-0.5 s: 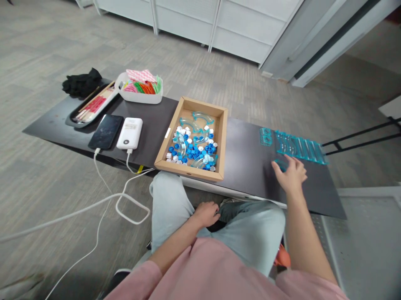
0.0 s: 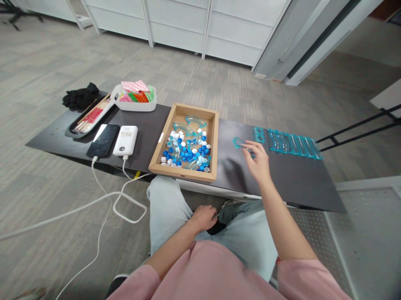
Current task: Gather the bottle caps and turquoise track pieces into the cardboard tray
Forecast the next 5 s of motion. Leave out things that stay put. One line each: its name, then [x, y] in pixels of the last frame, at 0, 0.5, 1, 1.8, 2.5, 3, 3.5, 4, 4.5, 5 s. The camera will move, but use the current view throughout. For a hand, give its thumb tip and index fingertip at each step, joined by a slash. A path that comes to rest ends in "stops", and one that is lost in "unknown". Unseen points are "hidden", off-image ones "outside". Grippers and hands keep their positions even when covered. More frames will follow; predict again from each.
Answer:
small turquoise double-ring track piece: [259, 134] [259, 134] [246, 138] hidden hidden hidden hidden hidden hidden hidden
wavy turquoise track piece: [274, 140] [274, 140] [274, 140] [274, 140] [274, 140] [255, 150] [244, 156] [181, 155] hidden hidden
wavy turquoise track piece: [283, 142] [283, 142] [283, 142] [283, 142] [283, 142] [264, 149] [253, 158] [221, 168] hidden hidden
left hand: [217, 220]/[216, 217] [214, 219]/[215, 218] [214, 220]/[214, 218] [215, 221]/[216, 221] [215, 220]/[216, 220] [218, 219]/[218, 222] [214, 197]/[222, 184] [190, 159]/[193, 154] [179, 132]/[189, 131] [184, 142]/[184, 142]
right hand: [244, 149]/[238, 147] [216, 118]/[214, 111] [244, 142]/[245, 138] [182, 153]/[180, 148] [265, 138]/[273, 133] [254, 160]/[253, 155] [248, 168]/[239, 159] [221, 177]/[211, 162] [196, 139]/[200, 130] [269, 153]/[271, 147]

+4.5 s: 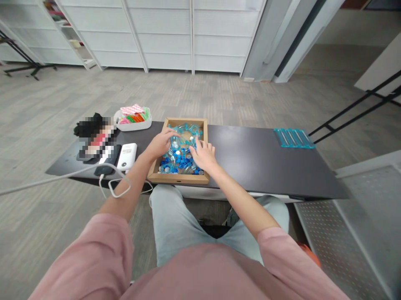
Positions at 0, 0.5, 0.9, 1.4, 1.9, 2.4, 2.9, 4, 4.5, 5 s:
straight turquoise track piece: [282, 138] [282, 138] [282, 138] [245, 173] [246, 176] [188, 160] hidden hidden hidden hidden
straight turquoise track piece: [290, 138] [290, 138] [290, 138] [249, 155] [245, 156] [245, 156] [242, 156] [183, 138] hidden hidden
straight turquoise track piece: [298, 138] [298, 138] [298, 138] [263, 153] [273, 157] [273, 157] [273, 157] [273, 157] [273, 157] [259, 166]
straight turquoise track piece: [306, 139] [306, 139] [306, 139] [270, 151] [280, 156] [280, 156] [280, 156] [280, 156] [280, 156] [272, 163]
left hand: [171, 142]/[180, 140] [176, 150]/[177, 150] [178, 174]/[180, 170] [231, 195]/[237, 183] [240, 182]/[248, 175] [183, 161]/[183, 152] [249, 176]/[253, 169] [184, 139]/[186, 137] [256, 184]/[261, 176] [247, 182]/[249, 184]
right hand: [188, 146]/[191, 138] [260, 149]/[261, 143] [275, 146]/[284, 141] [255, 168]/[248, 164] [253, 166]/[245, 163] [255, 166]/[249, 155] [255, 166]/[246, 159] [258, 166]/[251, 156] [256, 166]/[246, 161] [255, 166]/[254, 159]

